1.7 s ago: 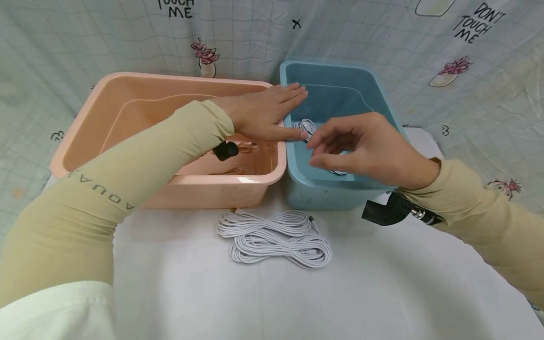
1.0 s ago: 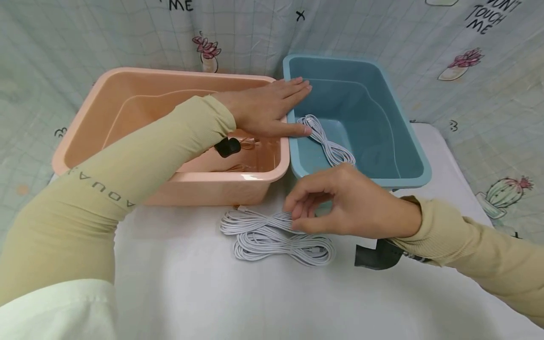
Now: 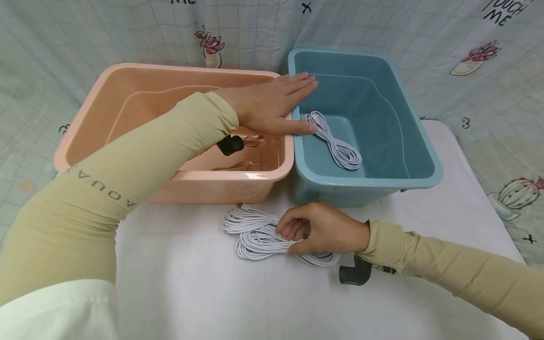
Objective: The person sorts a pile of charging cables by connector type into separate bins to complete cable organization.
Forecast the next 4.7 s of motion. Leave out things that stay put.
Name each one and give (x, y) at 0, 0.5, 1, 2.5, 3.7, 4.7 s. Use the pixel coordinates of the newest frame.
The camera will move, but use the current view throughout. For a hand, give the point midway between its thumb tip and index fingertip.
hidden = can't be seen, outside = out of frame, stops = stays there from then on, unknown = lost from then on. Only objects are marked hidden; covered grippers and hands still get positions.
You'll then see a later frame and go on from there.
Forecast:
coiled white charging cable: (283, 236) (285, 236) (285, 237) (290, 241) (301, 246) (316, 240)
right hand: (282, 246) (283, 243) (282, 244) (286, 245) (295, 250) (310, 241)

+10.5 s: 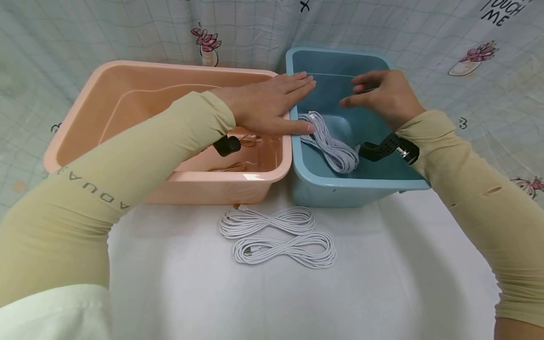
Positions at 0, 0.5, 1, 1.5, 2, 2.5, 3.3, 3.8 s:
right hand: (346, 91) (344, 92) (342, 83) (341, 84) (328, 112) (309, 169) (271, 253) (267, 251)

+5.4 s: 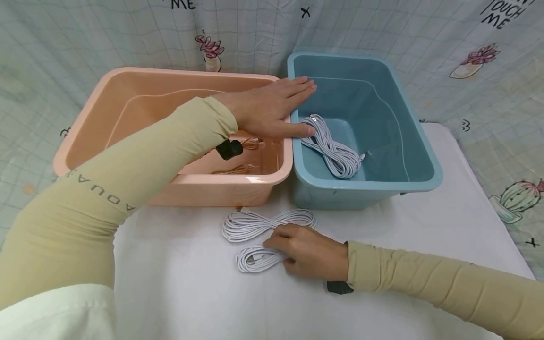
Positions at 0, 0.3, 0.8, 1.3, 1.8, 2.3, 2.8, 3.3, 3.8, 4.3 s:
coiled white charging cable: (283, 256) (283, 258) (282, 256) (284, 256) (286, 253) (288, 254) (291, 253) (298, 250) (309, 237) (323, 202)
right hand: (273, 255) (271, 260) (270, 258) (271, 256) (273, 255) (278, 255) (284, 253) (290, 248) (302, 236) (317, 201)

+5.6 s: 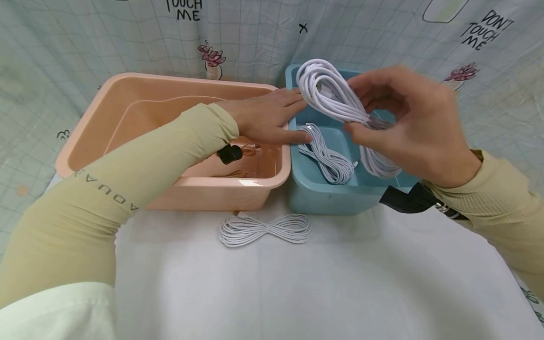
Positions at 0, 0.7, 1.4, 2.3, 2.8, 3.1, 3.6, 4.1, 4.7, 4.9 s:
coiled white charging cable: (352, 115) (359, 92) (347, 95) (345, 113) (345, 115) (345, 116) (330, 153) stops
right hand: (349, 108) (352, 78) (343, 83) (339, 100) (339, 104) (338, 105) (338, 104) (338, 99) (333, 99) (331, 104)

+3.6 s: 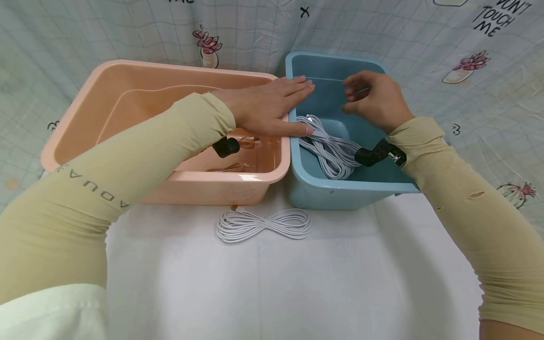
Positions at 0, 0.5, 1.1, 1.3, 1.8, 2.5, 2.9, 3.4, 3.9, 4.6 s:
right hand: (342, 95) (341, 90) (336, 89) (335, 94) (324, 127) (286, 208) (272, 233) (263, 231) (256, 228) (250, 223)

